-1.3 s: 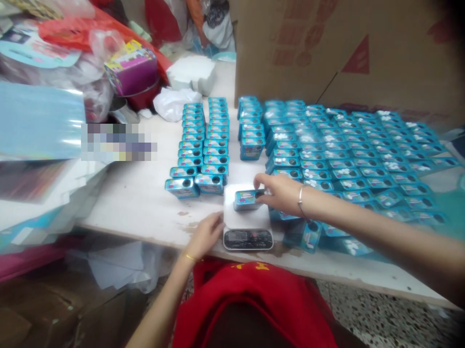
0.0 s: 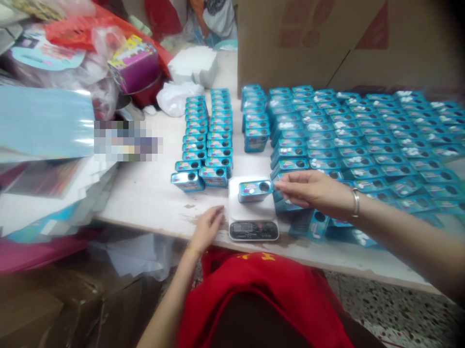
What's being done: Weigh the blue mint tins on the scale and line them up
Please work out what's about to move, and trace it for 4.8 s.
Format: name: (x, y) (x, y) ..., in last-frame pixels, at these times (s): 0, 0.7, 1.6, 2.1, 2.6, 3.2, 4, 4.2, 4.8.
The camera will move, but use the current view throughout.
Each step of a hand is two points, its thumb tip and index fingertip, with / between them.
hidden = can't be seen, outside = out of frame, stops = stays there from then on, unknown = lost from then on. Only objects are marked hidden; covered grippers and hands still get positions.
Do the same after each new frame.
handful of white mints: (282, 190) hidden hidden (309, 209) (316, 209) (325, 209) (308, 255) (311, 261) (312, 279)
left hand: (222, 215)/(224, 208) (222, 214)/(224, 209) (223, 214)/(225, 209) (243, 224)/(243, 216) (261, 223)/(259, 224) (263, 203)/(264, 199) (272, 214)/(280, 199) (290, 253)/(298, 246) (296, 272)/(295, 269)
right hand: (272, 184)/(280, 193) (262, 180)/(259, 182) (262, 179)/(266, 180) (310, 207)/(307, 213) (278, 191)/(288, 197) (309, 183)/(304, 194) (300, 228)/(283, 232) (299, 231)/(290, 234) (291, 249)/(287, 246)

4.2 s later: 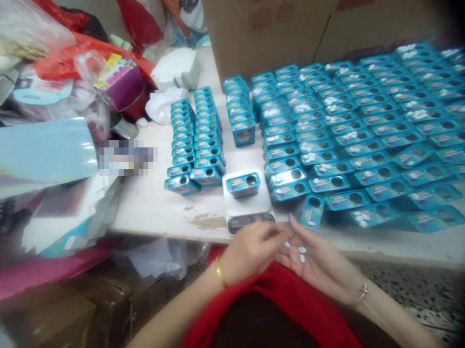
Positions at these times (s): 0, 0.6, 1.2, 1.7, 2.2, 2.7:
blue mint tin: (243, 185) (243, 185) (198, 191) (200, 182) stops
blue mint tin: (243, 134) (243, 134) (243, 134) (243, 134) (247, 132) (249, 184)
handful of white mints: (298, 251) (302, 269) (286, 255) (296, 257) (308, 258) (321, 259)
left hand: (278, 246)/(287, 237) (288, 263)/(288, 260) (203, 199)/(203, 184) (223, 158)/(224, 142) (249, 136)/(244, 137) (253, 192)/(249, 181)
right hand: (287, 222)/(276, 226) (281, 241)/(277, 238) (273, 234)/(263, 241) (269, 230)/(257, 239) (302, 234)/(285, 241) (302, 238)/(296, 245)

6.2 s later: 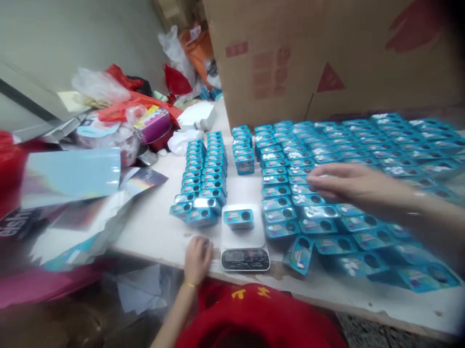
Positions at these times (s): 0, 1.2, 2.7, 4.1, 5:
blue mint tin: (238, 218) (238, 218) (238, 218) (238, 218) (244, 171)
handful of white mints: hidden (255, 203) hidden (279, 248) (301, 246)
left hand: (211, 244)/(210, 244) (209, 245)/(210, 244) (209, 245)/(210, 243) (244, 235)/(243, 215) (246, 176)/(247, 167)
right hand: (315, 179)/(315, 186) (245, 207)/(251, 209) (249, 217)/(244, 214) (280, 242)/(274, 243) (302, 236)/(289, 239)

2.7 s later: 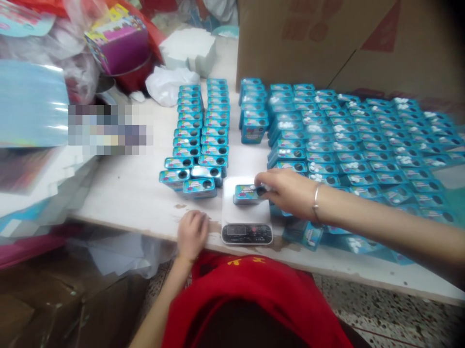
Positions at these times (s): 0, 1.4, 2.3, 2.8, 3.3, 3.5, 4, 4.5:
blue mint tin: (249, 194) (249, 194) (257, 137) (250, 138) stops
blue mint tin: (254, 131) (254, 131) (254, 131) (256, 114) (268, 104) (259, 164) (250, 194) (249, 194)
handful of white mints: hidden (312, 231) (338, 229) (341, 225) (344, 220) (343, 236) (336, 262) (294, 198)
left hand: (207, 219)/(207, 217) (263, 214)/(264, 191) (262, 144)/(265, 132) (263, 120)/(261, 117) (278, 103)/(272, 103) (279, 163)/(270, 161) (252, 200)/(250, 188) (209, 224)/(209, 219)
right hand: (265, 193)/(257, 189) (318, 225)/(302, 224) (345, 220)/(319, 221) unknown

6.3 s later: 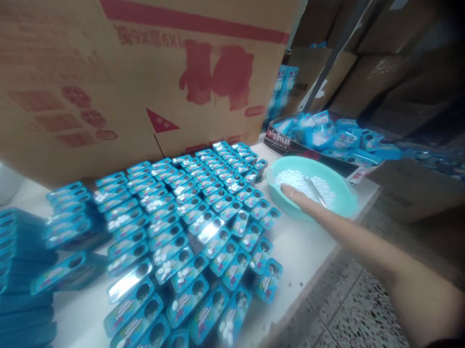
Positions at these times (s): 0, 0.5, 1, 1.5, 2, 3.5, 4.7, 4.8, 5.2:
handful of white mints: hidden (307, 189) (214, 214) hidden hidden hidden outside outside outside
right hand: (277, 192)/(279, 189) (298, 177)/(297, 177) (209, 214)/(212, 216) outside outside outside outside outside outside

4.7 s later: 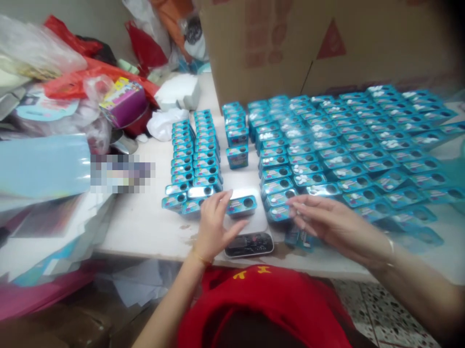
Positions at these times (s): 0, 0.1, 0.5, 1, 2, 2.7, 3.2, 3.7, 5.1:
blue mint tin: (241, 205) (242, 205) (242, 199) (239, 201) (238, 176) (242, 202) stops
handful of white mints: (298, 211) (291, 222) (266, 219) (260, 219) (272, 224) (299, 238) (286, 214) hidden (318, 214)
left hand: (245, 218)/(234, 193) (247, 215)/(239, 195) (244, 211)/(249, 201) (239, 212)/(243, 204) (241, 183)/(237, 170) (233, 200)/(229, 182) (186, 198)/(185, 192) (200, 203)/(201, 199) (216, 194)/(217, 186)
right hand: (296, 206)/(289, 204) (285, 213)/(279, 214) (266, 201)/(262, 208) (260, 203)/(252, 204) (268, 210)/(263, 212) (288, 219)/(282, 223) (285, 209)/(282, 214) (248, 197)/(245, 195) (312, 199)/(313, 208)

